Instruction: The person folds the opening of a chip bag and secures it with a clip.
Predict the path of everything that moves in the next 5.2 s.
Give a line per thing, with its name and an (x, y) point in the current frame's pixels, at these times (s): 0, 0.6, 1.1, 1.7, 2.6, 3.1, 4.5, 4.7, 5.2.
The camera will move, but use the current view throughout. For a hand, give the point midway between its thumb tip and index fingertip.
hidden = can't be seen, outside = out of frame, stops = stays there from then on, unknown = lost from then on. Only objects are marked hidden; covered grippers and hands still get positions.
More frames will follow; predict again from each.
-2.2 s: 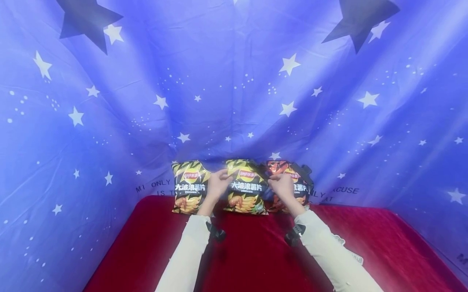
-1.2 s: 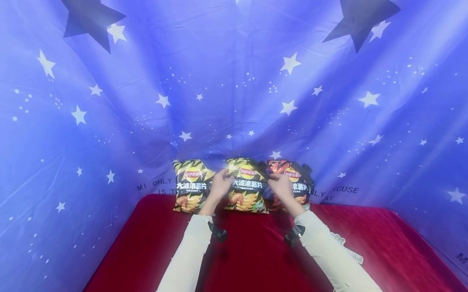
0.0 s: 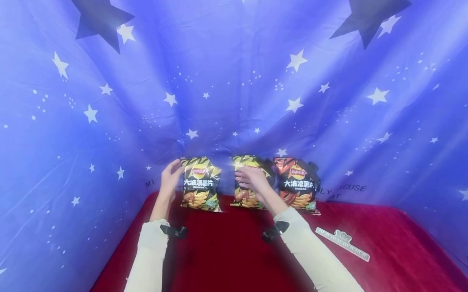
yellow and black Lay's chip bag: (201, 184) (201, 184) (201, 185) (200, 185) (237, 180) (255, 192) (256, 211) stops
left hand: (187, 165) (188, 179) (192, 182) (191, 182) (219, 172) (239, 186) (240, 207) stops
right hand: (245, 169) (229, 183) (221, 191) (222, 194) (265, 185) (285, 198) (284, 220) stops

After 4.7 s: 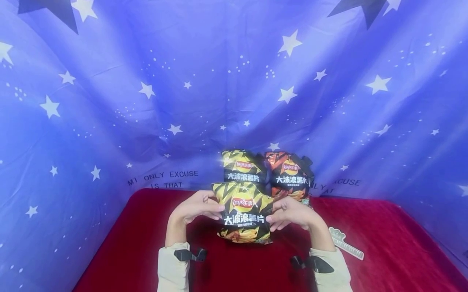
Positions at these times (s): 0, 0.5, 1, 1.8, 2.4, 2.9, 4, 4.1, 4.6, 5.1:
left hand: (228, 208) (228, 206) (222, 191) (253, 188) (254, 190) (252, 189) (251, 190) (250, 190) (249, 191) (247, 192)
right hand: (277, 221) (274, 219) (276, 209) stops

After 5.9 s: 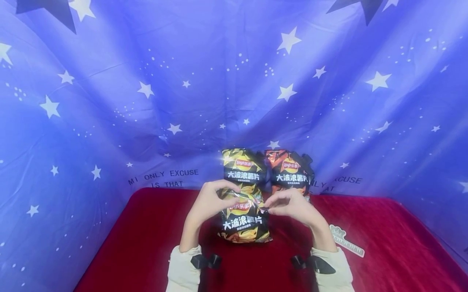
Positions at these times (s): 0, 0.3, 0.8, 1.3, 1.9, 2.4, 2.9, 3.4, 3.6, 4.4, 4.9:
right hand: (273, 209) (272, 207) (268, 206) (264, 207) (265, 208) (266, 208) (266, 210) (268, 211) (268, 211) (281, 200) (316, 199)

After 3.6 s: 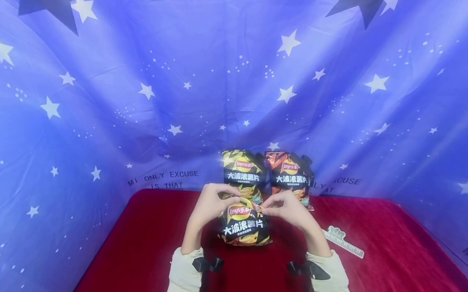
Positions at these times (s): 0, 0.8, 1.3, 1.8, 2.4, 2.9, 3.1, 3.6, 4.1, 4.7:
long silver metal clip: (337, 240) (337, 240) (337, 240) (337, 240) (335, 244) (335, 244) (335, 244) (334, 242) (330, 239) (321, 229)
right hand: (268, 211) (281, 201) (316, 200) (340, 227) (346, 233) (345, 234) (342, 235) (339, 239) (335, 235) (326, 227)

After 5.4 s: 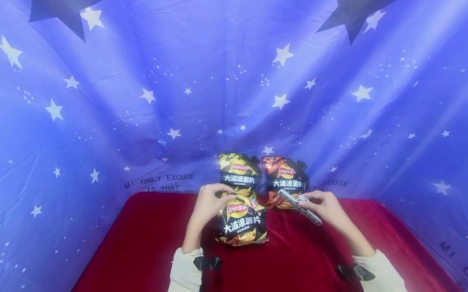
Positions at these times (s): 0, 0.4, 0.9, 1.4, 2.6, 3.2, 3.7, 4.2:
long silver metal clip: (301, 206) (287, 196) (269, 194) (257, 197) (254, 197) (251, 198) stops
right hand: (306, 201) (295, 191) (277, 185) (265, 189) (264, 190) (260, 192) stops

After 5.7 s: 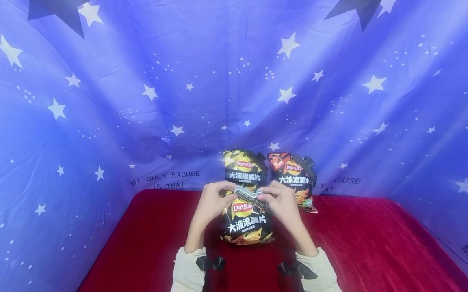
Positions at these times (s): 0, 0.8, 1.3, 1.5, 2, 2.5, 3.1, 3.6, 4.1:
yellow and black Lay's chip bag: (246, 219) (247, 220) (247, 220) (247, 220) (247, 220) (247, 218) (246, 217) (228, 204) (202, 186)
long silver metal clip: (254, 198) (253, 199) (253, 199) (253, 199) (253, 199) (256, 198) (256, 197) (242, 186) (216, 170)
left hand: (244, 192) (245, 193) (246, 192) (247, 192) (247, 192) (240, 190) (230, 202) (214, 187) (189, 170)
right hand: (264, 194) (263, 194) (263, 195) (263, 196) (263, 196) (274, 211) (277, 212) (262, 203) (234, 187)

